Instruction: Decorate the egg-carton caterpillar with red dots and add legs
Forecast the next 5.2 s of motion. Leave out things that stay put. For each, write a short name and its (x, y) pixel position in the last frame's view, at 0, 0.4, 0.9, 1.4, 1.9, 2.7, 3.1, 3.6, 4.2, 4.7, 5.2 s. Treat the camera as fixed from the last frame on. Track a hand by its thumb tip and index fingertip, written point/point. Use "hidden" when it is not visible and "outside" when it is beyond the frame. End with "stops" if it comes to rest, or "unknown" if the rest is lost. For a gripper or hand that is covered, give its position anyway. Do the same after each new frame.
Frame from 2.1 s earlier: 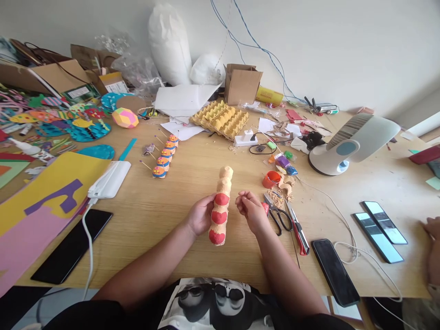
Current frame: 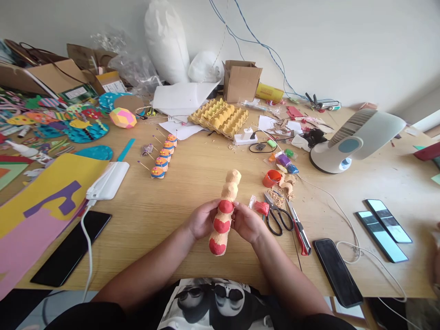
left hand: (223, 200)/(231, 204) (223, 199)/(231, 204) (223, 201)/(231, 208) (224, 203)/(231, 209) (223, 202)/(230, 209) (225, 204)/(228, 212) stops

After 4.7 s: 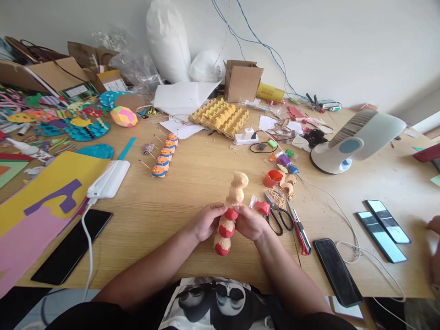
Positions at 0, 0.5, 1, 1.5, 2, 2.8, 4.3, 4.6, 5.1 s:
left hand: (228, 206)/(232, 213) (228, 206)/(231, 213) (223, 200)/(231, 205) (225, 199)/(231, 205) (222, 197)/(229, 202) (223, 198)/(229, 204) (222, 198)/(229, 204) (225, 204)/(228, 209) (222, 202)/(225, 208)

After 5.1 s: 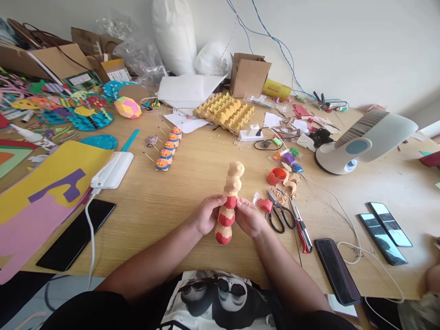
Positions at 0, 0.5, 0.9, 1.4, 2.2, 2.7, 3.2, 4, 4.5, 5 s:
left hand: (227, 198)/(229, 204) (226, 193)/(229, 201) (224, 190)/(231, 195) (226, 193)/(231, 198) (227, 194)/(231, 199) (228, 196)/(231, 203) (227, 194)/(233, 199) (228, 198)/(232, 203) (226, 193)/(231, 199) (228, 201)/(228, 190)

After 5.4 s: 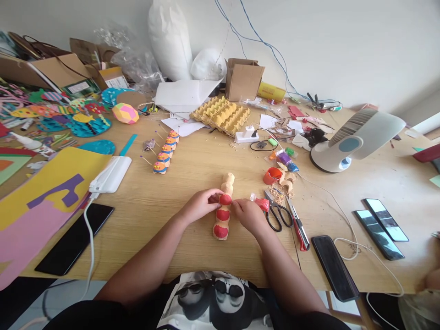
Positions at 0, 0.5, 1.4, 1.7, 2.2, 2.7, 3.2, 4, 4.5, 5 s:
plastic packet of red clay: (262, 204) (251, 203) (232, 200) (234, 201) (232, 203) (232, 204) (231, 204) (231, 203) (235, 202) (234, 201)
left hand: (221, 205)/(225, 196) (209, 190)/(213, 182) (230, 206)/(230, 206) (227, 201)/(227, 204) (224, 198)/(225, 204) (224, 198)/(227, 202) (223, 197)/(229, 199) (225, 202)/(228, 204) (228, 206)/(230, 208) (226, 206)/(228, 206)
right hand: (235, 201)/(235, 212) (251, 200)/(253, 195) (236, 197)/(230, 192) (223, 210)/(231, 190) (221, 213)/(228, 190) (221, 214)/(226, 191) (221, 215)/(225, 191) (223, 212)/(225, 192) (228, 212)/(238, 212) (232, 207)/(228, 208)

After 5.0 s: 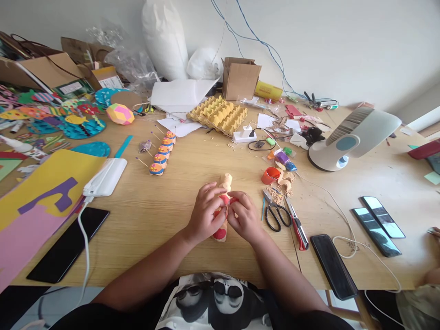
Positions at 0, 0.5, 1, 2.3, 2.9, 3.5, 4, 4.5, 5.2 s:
plastic packet of red clay: (232, 202) (235, 199) (234, 200) (234, 208) (234, 206) (246, 194) (234, 199) (233, 201) (233, 205)
small piece of red clay: hidden hidden hidden hidden hidden (207, 188) (215, 182) (212, 189) (217, 190)
left hand: (224, 207)/(226, 207) (224, 202)/(225, 203) (225, 203)/(230, 198) (226, 209)/(227, 207) (225, 211)/(227, 209) (207, 193)/(207, 190) (224, 204)/(215, 185) (220, 204)/(214, 191) (224, 204)/(217, 192)
right hand: (230, 208)/(226, 209) (233, 205)/(231, 208) (231, 207)/(232, 201) (232, 206)/(229, 207) (230, 207)/(230, 210) (246, 193)/(248, 192) (231, 203)/(235, 197) (228, 205)/(230, 195) (227, 207)/(228, 200)

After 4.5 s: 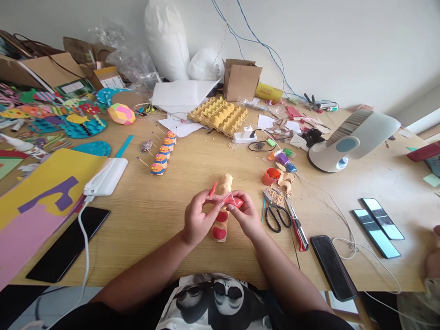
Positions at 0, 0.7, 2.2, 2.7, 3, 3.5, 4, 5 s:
plastic packet of red clay: (234, 202) (234, 205) (252, 199) stops
small piece of red clay: (213, 190) (218, 190) (228, 200) (228, 204) (227, 203) (228, 207) (227, 212) (227, 206)
left hand: (221, 204)/(214, 191) (225, 204)/(218, 192) (219, 200)/(232, 198) (225, 205)/(230, 200) (227, 206)/(230, 200) (227, 208)/(233, 203) (226, 213)/(229, 210) (225, 209)/(225, 206)
right hand: (228, 205)/(231, 195) (228, 207)/(229, 200) (233, 202)/(228, 196) (233, 200)/(225, 202) (231, 202)/(227, 205) (228, 207)/(228, 210) (227, 211)/(227, 215) (230, 206)/(225, 206)

